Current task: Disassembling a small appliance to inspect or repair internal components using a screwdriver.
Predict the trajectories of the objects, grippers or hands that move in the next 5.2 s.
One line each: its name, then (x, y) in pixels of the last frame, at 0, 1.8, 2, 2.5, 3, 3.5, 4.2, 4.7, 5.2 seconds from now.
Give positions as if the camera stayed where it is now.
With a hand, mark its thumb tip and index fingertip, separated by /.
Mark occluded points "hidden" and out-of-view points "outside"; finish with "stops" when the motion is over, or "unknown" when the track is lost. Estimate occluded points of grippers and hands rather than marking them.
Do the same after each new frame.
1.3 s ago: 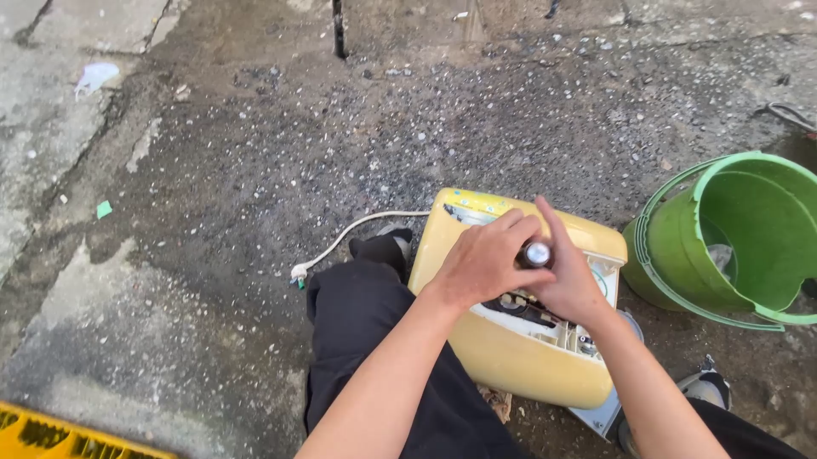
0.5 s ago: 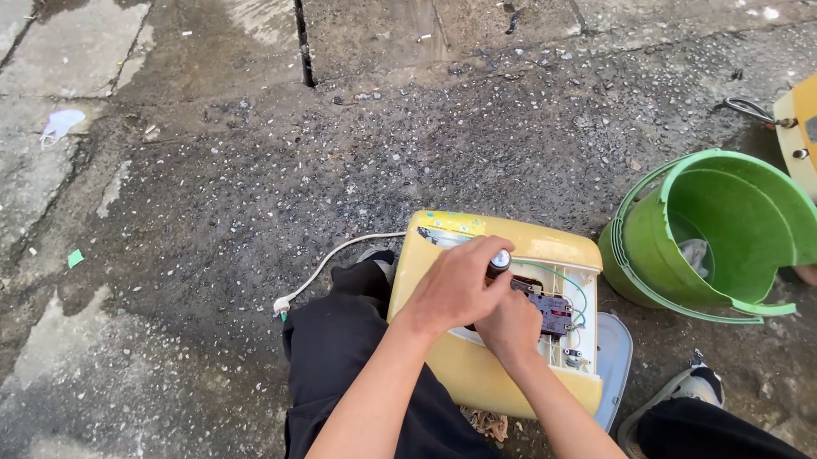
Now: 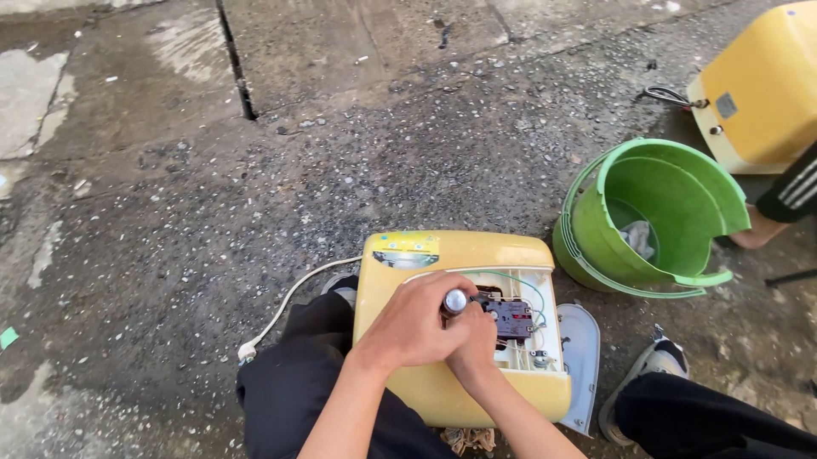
orange and black screwdriver: (454, 303) hidden hidden hidden hidden (467, 248) (447, 245) (430, 244) (435, 246)
thin green wire: (521, 280) (521, 280) (521, 280) (521, 280) (521, 280) (521, 280) (505, 275) (511, 273) (575, 240)
right hand: (439, 318)/(453, 321) (593, 359)/(588, 356) (583, 358)/(583, 356) (587, 350)/(586, 348) (607, 336)/(598, 334) (648, 377)/(647, 371) (535, 332)/(539, 330) (544, 323)/(532, 292) (576, 301)/(581, 324)

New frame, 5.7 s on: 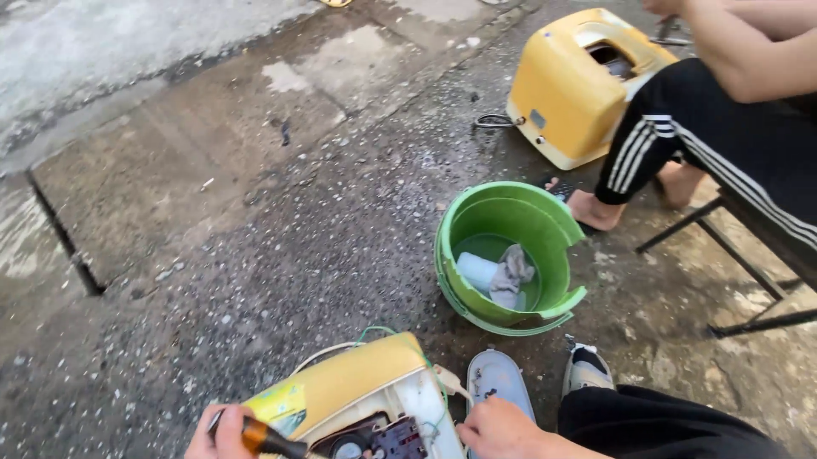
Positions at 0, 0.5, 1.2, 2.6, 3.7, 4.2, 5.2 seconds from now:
orange and black screwdriver: (271, 441) outside outside outside hidden (219, 436) outside
left hand: (234, 407)/(254, 420) (202, 433)/(206, 448) (224, 428)/(230, 458) (209, 424)/(210, 456) (182, 444)/(186, 432) (249, 392)/(257, 401) (200, 430)/outside
right hand: (462, 425)/(486, 439) (508, 439)/(538, 447) outside/(406, 420) outside unknown

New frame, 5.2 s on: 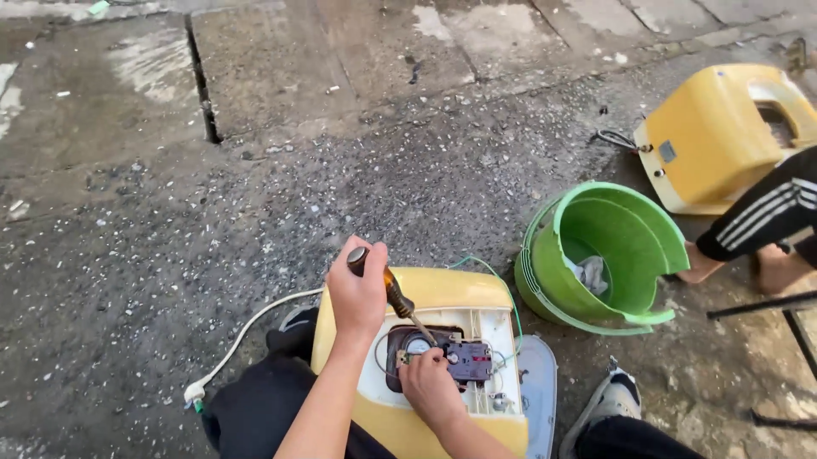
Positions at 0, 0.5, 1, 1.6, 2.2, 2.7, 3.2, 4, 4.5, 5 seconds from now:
orange and black screwdriver: (393, 293) (399, 297) (356, 295) (374, 298) (365, 298) (434, 377) (442, 417) (438, 389) (441, 387) (426, 453)
dark thermostat module with wires: (467, 361) (467, 361) (469, 362) (471, 365) (631, 350) (610, 374) (504, 358) (470, 368) stops
left hand: (379, 246)/(371, 273) (377, 246)/(375, 272) (349, 289)/(349, 285) (349, 259)/(355, 270) (331, 254)/(339, 266) (452, 353)/(461, 337) (483, 363)/(472, 351) (459, 373)/(450, 377) (460, 374)/(446, 382) (464, 378)/(444, 385)
right hand: (419, 377)/(415, 368) (417, 408)/(425, 397) (427, 364)/(420, 352) (479, 395)/(452, 365) (665, 341)/(613, 296) (634, 374)/(613, 303) (524, 381)/(561, 296) (499, 375)/(496, 361) (499, 383)/(496, 363) (485, 387)/(490, 358)

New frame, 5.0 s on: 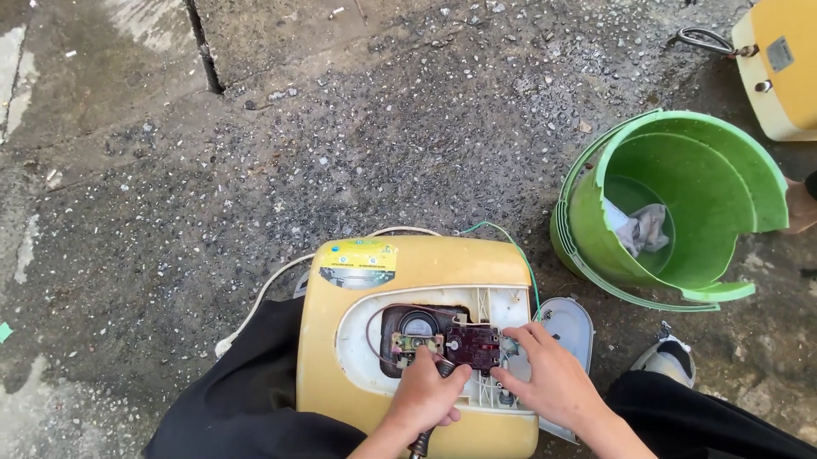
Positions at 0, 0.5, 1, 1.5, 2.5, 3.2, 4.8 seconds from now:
orange and black screwdriver: (420, 442) (373, 441) (329, 441) (288, 440) (290, 440) (396, 355) hidden
left hand: (466, 363)/(446, 367) (402, 360)/(387, 359) (381, 359)/(389, 344) (404, 373)/(393, 368) (402, 369)/(394, 361) (410, 366)/(394, 352) (512, 362)/(512, 347)
right hand: (493, 370)/(503, 334) (510, 363)/(511, 338) (428, 368)/(428, 358) (429, 374)/(432, 373) (429, 372)/(432, 368) (426, 368)/(432, 371) (586, 340)/(579, 343)

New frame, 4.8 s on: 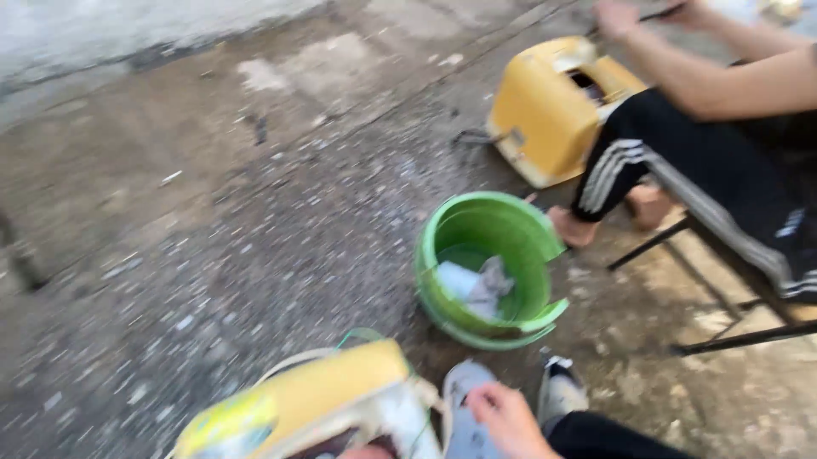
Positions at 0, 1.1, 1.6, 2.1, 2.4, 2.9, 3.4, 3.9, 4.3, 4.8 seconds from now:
orange and black screwdriver: hidden outside outside outside (315, 458) outside outside outside outside outside
left hand: outside/(398, 455) outside/(351, 457) outside outside outside outside/(336, 458) (314, 456)/outside outside outside outside
right hand: (473, 406)/(470, 412) outside outside outside outside outside outside outside/(332, 457) outside outside

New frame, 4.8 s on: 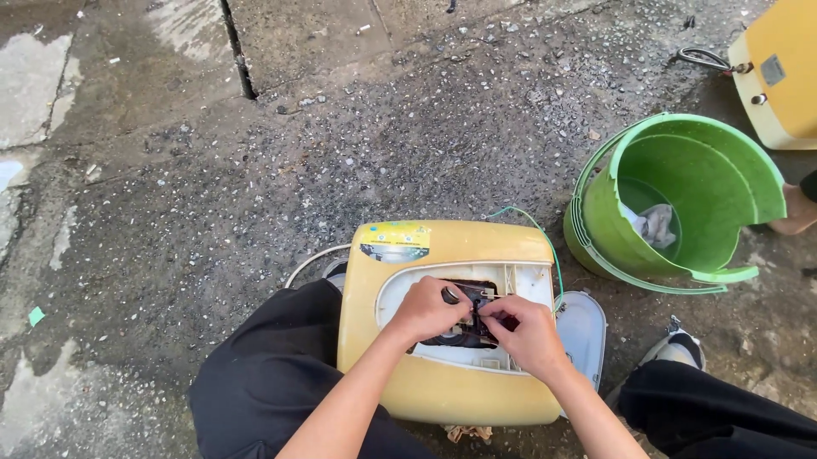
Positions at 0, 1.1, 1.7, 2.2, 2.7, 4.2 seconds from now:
orange and black screwdriver: (449, 296) (464, 313) (451, 301) (454, 302) (459, 301) (391, 344)
right hand: (490, 321)/(481, 316) (485, 326)/(474, 309) (481, 331)/(476, 309) (480, 333)/(481, 297) (481, 334)/(481, 300) (486, 322)/(482, 310)

